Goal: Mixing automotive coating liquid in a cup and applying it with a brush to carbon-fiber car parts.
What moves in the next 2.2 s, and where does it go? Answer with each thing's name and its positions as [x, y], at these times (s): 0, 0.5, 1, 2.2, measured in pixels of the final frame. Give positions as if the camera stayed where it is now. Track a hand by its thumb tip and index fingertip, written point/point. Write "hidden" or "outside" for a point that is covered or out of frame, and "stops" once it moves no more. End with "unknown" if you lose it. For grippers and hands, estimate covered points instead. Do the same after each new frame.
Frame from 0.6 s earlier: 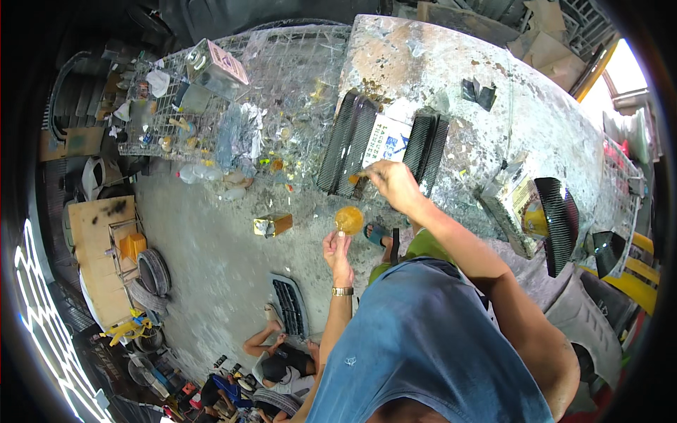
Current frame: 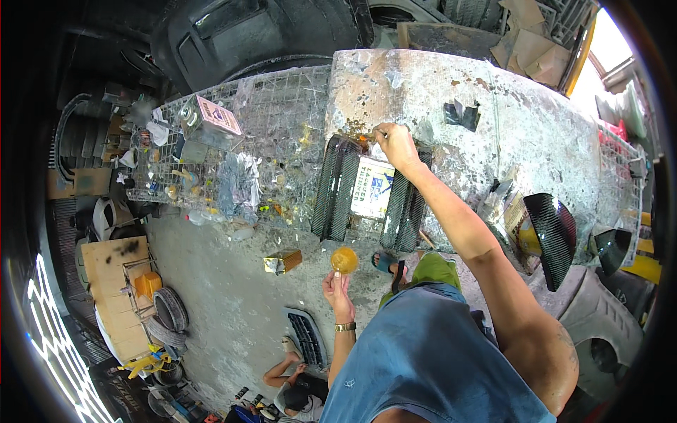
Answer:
small paintbrush: [371, 135] [360, 148] [351, 188] [334, 235]
left hand: [336, 274]/[333, 271] [332, 279]/[330, 277] stops
right hand: [378, 136]/[377, 135] [371, 141]/[368, 142] [364, 198]/[359, 196] [350, 236]/[344, 231]

